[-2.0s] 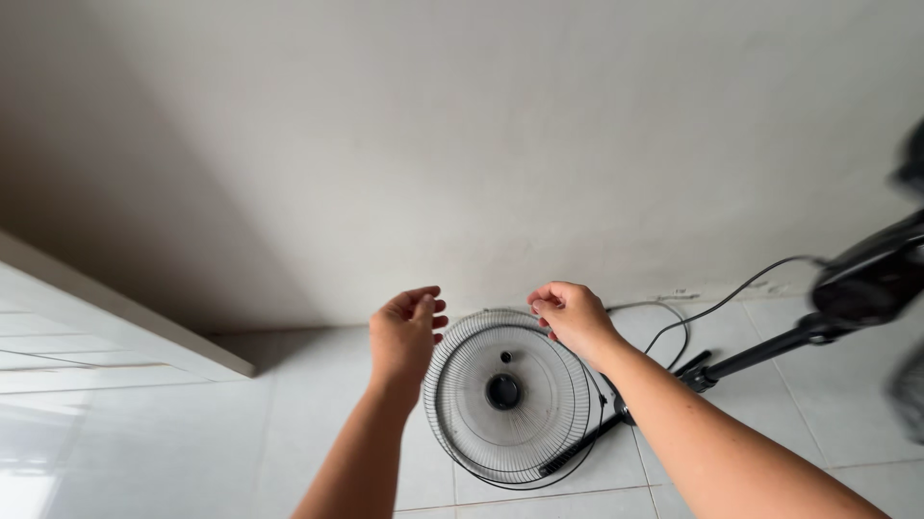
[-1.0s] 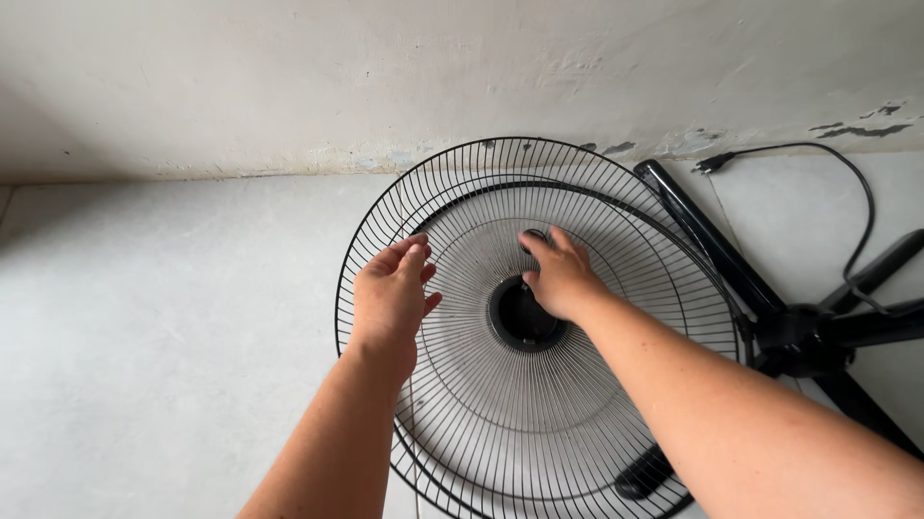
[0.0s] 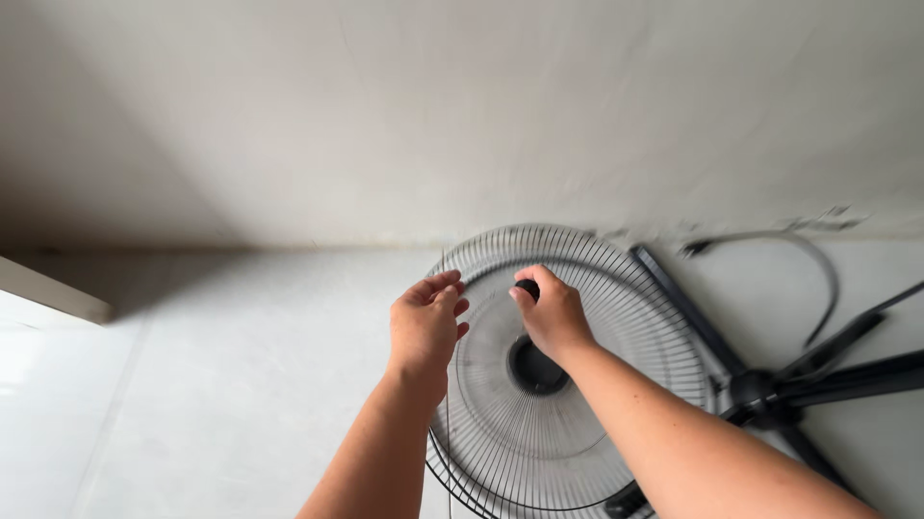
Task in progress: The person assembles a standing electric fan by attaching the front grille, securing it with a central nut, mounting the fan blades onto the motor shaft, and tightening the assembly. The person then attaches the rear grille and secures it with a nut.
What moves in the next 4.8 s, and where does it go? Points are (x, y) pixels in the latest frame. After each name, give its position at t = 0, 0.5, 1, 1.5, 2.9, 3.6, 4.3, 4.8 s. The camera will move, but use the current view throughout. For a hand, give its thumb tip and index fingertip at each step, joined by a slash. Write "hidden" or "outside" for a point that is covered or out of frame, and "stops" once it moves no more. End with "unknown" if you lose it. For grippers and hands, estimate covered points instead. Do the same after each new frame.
small black blade nut: (527, 290) outside hidden hidden hidden hidden hidden hidden
right hand: (513, 292)/(519, 280) outside unknown

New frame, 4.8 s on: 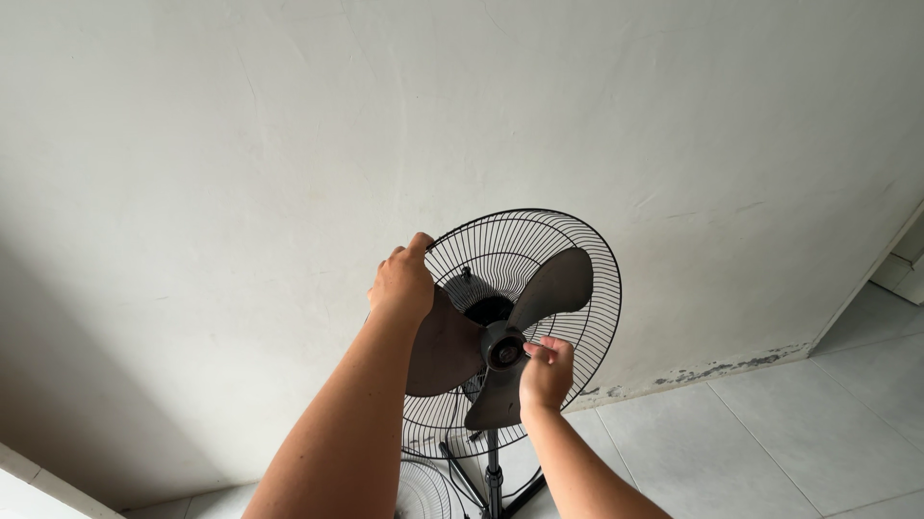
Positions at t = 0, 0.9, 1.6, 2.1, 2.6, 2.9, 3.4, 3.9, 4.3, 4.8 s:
left hand: (408, 274)/(428, 250) (405, 275)/(428, 250) (407, 276)/(425, 253) (408, 278)/(426, 252) (431, 293)/(428, 252) (410, 286)/(428, 255) (433, 321)/(455, 229) (479, 289)/(462, 299) (470, 295)/(447, 291) (460, 295)/(451, 291)
right hand: (541, 351)/(537, 343) (556, 339)/(541, 345) (549, 334)/(532, 338) (549, 342)/(534, 342) (516, 340)/(502, 364) (508, 342)/(505, 363) (504, 349)/(504, 374) (503, 349)/(506, 372) (502, 353)/(512, 370) (497, 364)/(519, 369)

